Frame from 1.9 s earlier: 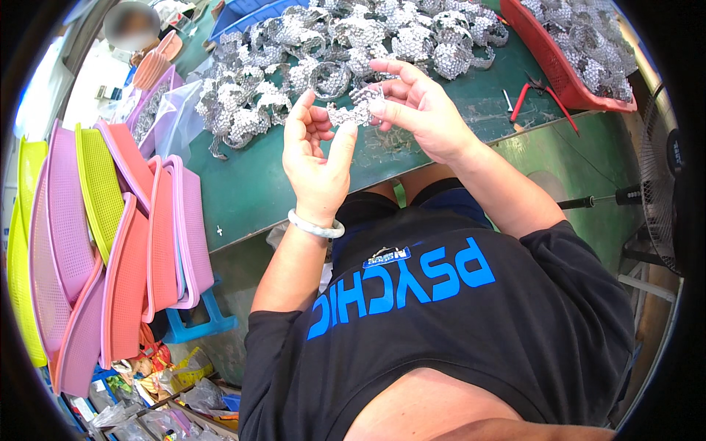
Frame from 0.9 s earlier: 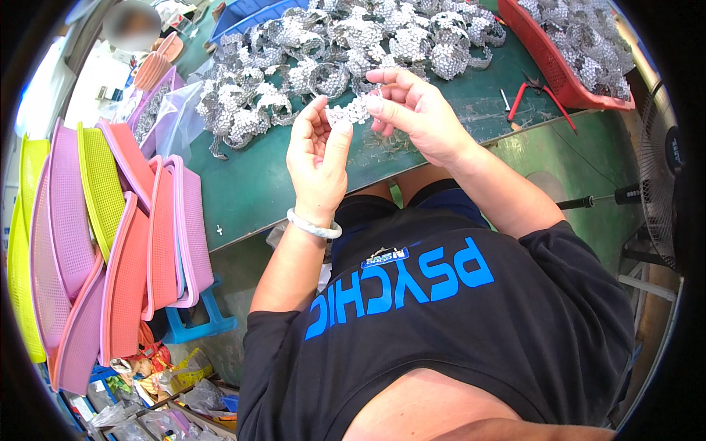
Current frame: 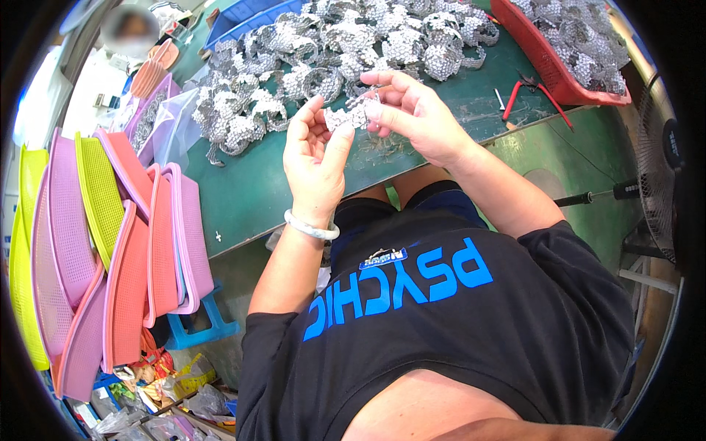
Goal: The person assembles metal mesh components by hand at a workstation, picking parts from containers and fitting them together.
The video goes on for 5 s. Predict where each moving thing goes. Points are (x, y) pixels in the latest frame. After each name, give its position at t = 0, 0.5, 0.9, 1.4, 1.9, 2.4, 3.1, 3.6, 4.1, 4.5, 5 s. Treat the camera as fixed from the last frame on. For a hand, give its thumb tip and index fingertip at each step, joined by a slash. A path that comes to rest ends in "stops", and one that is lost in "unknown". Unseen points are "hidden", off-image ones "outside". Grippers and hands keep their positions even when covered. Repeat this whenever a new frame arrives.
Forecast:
silver mesh cuff bracelet: (352, 114) (459, 61) (496, 46) (414, 110) (412, 116) (416, 118) stops
left hand: (350, 128)/(320, 99) (370, 149)/(348, 110) (374, 155)/(368, 126) (419, 129)/(398, 89) (411, 131)/(394, 95) (418, 135)/(399, 94) (427, 142)/(403, 95) (428, 143)/(406, 93) (431, 146)/(411, 92) (419, 129)/(409, 96) (416, 124)/(411, 103)
right hand: (368, 114)/(359, 83) (447, 93)/(452, 34) (500, 63)/(507, 16) (427, 114)/(417, 76) (433, 117)/(418, 85) (435, 123)/(420, 85) (440, 128)/(423, 85) (446, 131)/(429, 82) (447, 134)/(434, 78) (442, 129)/(431, 83) (441, 126)/(433, 88)

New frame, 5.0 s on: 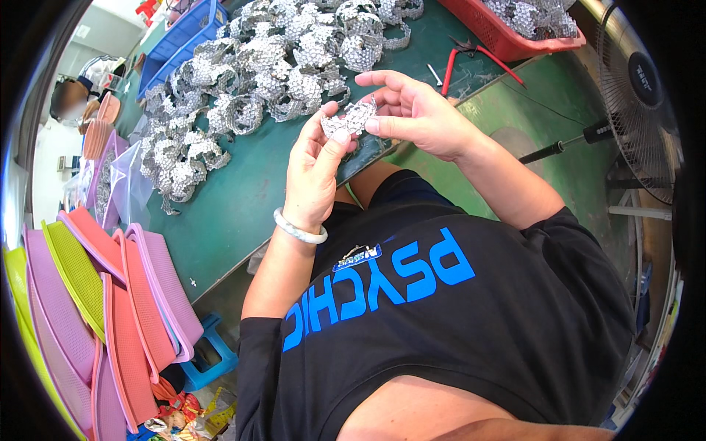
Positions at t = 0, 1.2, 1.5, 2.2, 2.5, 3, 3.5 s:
silver mesh cuff bracelet: (349, 119) (349, 119) (350, 120) (351, 121) (353, 130) (354, 134) (356, 135)
left hand: (342, 131)/(336, 106) (333, 126)/(340, 109) (331, 126)/(340, 110) (333, 128)/(341, 111) (325, 122)/(344, 118) (339, 125)/(349, 124) (337, 128)/(348, 123)
right hand: (370, 125)/(356, 84) (370, 126)/(358, 88) (372, 127)/(358, 89) (371, 129)/(358, 91) (373, 134)/(358, 93) (374, 139)/(357, 95) (376, 139)/(358, 96)

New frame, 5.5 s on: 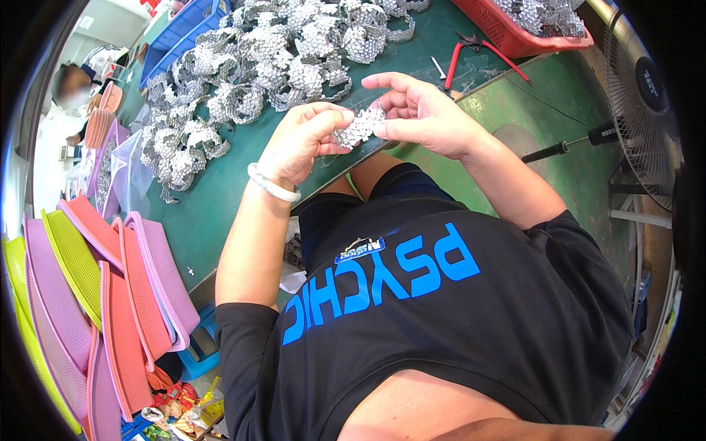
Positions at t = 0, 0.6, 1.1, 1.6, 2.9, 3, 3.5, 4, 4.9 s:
silver mesh cuff bracelet: (360, 127) (358, 130) (358, 130) (359, 129) outside outside outside hidden hidden
left hand: (342, 114)/(353, 114) (346, 115)/(355, 120) (349, 115)/(355, 120) (347, 116)/(355, 116) (312, 138)/(321, 127) (313, 141)/(320, 129) (302, 157)/(305, 140) (299, 168)/(304, 148) (282, 195)/(283, 175)

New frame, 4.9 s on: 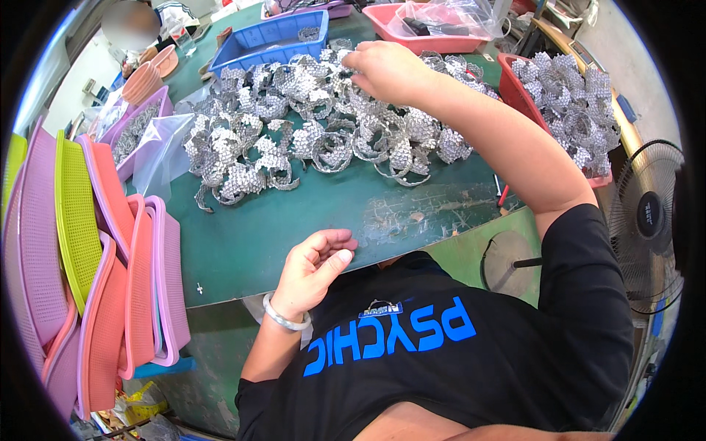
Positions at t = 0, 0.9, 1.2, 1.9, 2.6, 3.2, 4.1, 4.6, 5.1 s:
silver mesh cuff bracelet: hidden hidden hidden (378, 63) (374, 167) (362, 188) (344, 192) (340, 187) (332, 174)
tangled silver mesh cuffs: (340, 62) (360, 96) (361, 98) (361, 98) hidden hidden hidden hidden hidden
left hand: (347, 254)/(349, 235) (348, 259)/(351, 240) (339, 259)/(343, 240) (345, 258)/(349, 239) (349, 170)/(352, 147) (382, 205)/(309, 162) (363, 202)/(305, 164) (330, 201)/(301, 167) (294, 183)/(325, 168)
right hand: (358, 75)/(354, 68) (383, 104)/(371, 79) (388, 48)/(373, 34) (393, 60)/(378, 48) (413, 174)/(379, 135) (383, 211)/(362, 139) (386, 218)/(363, 160) (393, 220)/(372, 159) (402, 224)/(385, 161)

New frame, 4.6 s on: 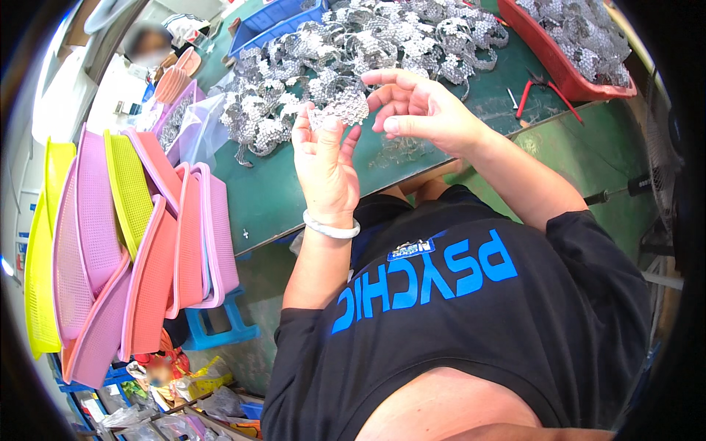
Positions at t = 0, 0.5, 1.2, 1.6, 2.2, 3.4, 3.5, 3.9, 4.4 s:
silver mesh cuff bracelet: (340, 109) (339, 105) (335, 114) (337, 117) (338, 126) (372, 98) (371, 98) (377, 86) (377, 80)
left hand: (332, 120)/(310, 104) (306, 118)/(333, 102) (308, 119)/(342, 92) (322, 119)/(365, 99) (330, 124)/(368, 108) (342, 113)/(358, 116) (342, 114)/(357, 115) (350, 121)/(348, 105) (366, 122)/(362, 101)
right hand: (388, 125)/(364, 81) (397, 127)/(371, 79) (395, 160)/(366, 125) (387, 170)/(357, 142) (375, 177)/(349, 153) (393, 78)/(377, 81) (393, 80)/(378, 82) (397, 74)/(387, 63) (401, 77)/(391, 62)

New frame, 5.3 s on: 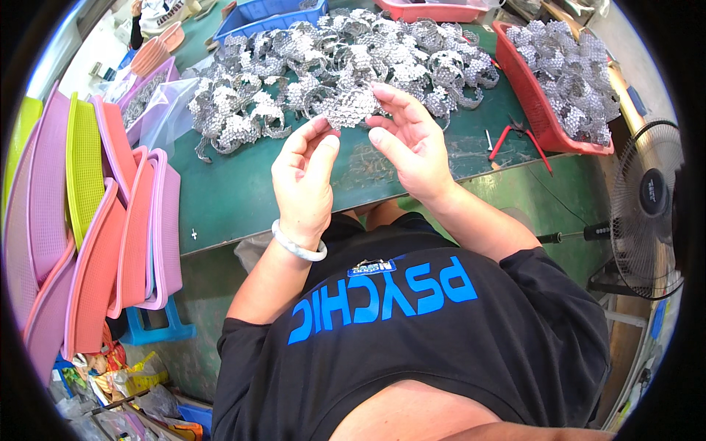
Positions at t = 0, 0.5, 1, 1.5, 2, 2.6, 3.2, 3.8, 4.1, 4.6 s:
silver mesh cuff bracelet: (350, 107) (343, 110) (332, 116) (323, 119) (318, 127) (319, 134) (315, 130) (304, 130) (300, 131) (261, 178)
left hand: (328, 139)/(322, 119) (326, 138)/(321, 119) (330, 131)/(329, 116) (326, 135)/(326, 115) (288, 142)/(338, 115) (285, 139)/(340, 131) (282, 137)/(335, 131) (271, 138)/(319, 130) (269, 138)/(317, 125) (229, 184)/(270, 161)
right hand: (373, 133)/(377, 90) (373, 143)/(373, 98) (366, 160)/(358, 126) (361, 174)/(347, 156) (350, 201)/(334, 190) (341, 213)/(323, 209) (343, 210)/(328, 201) (351, 208)/(336, 198) (351, 209)/(335, 200) (360, 201)/(345, 195)

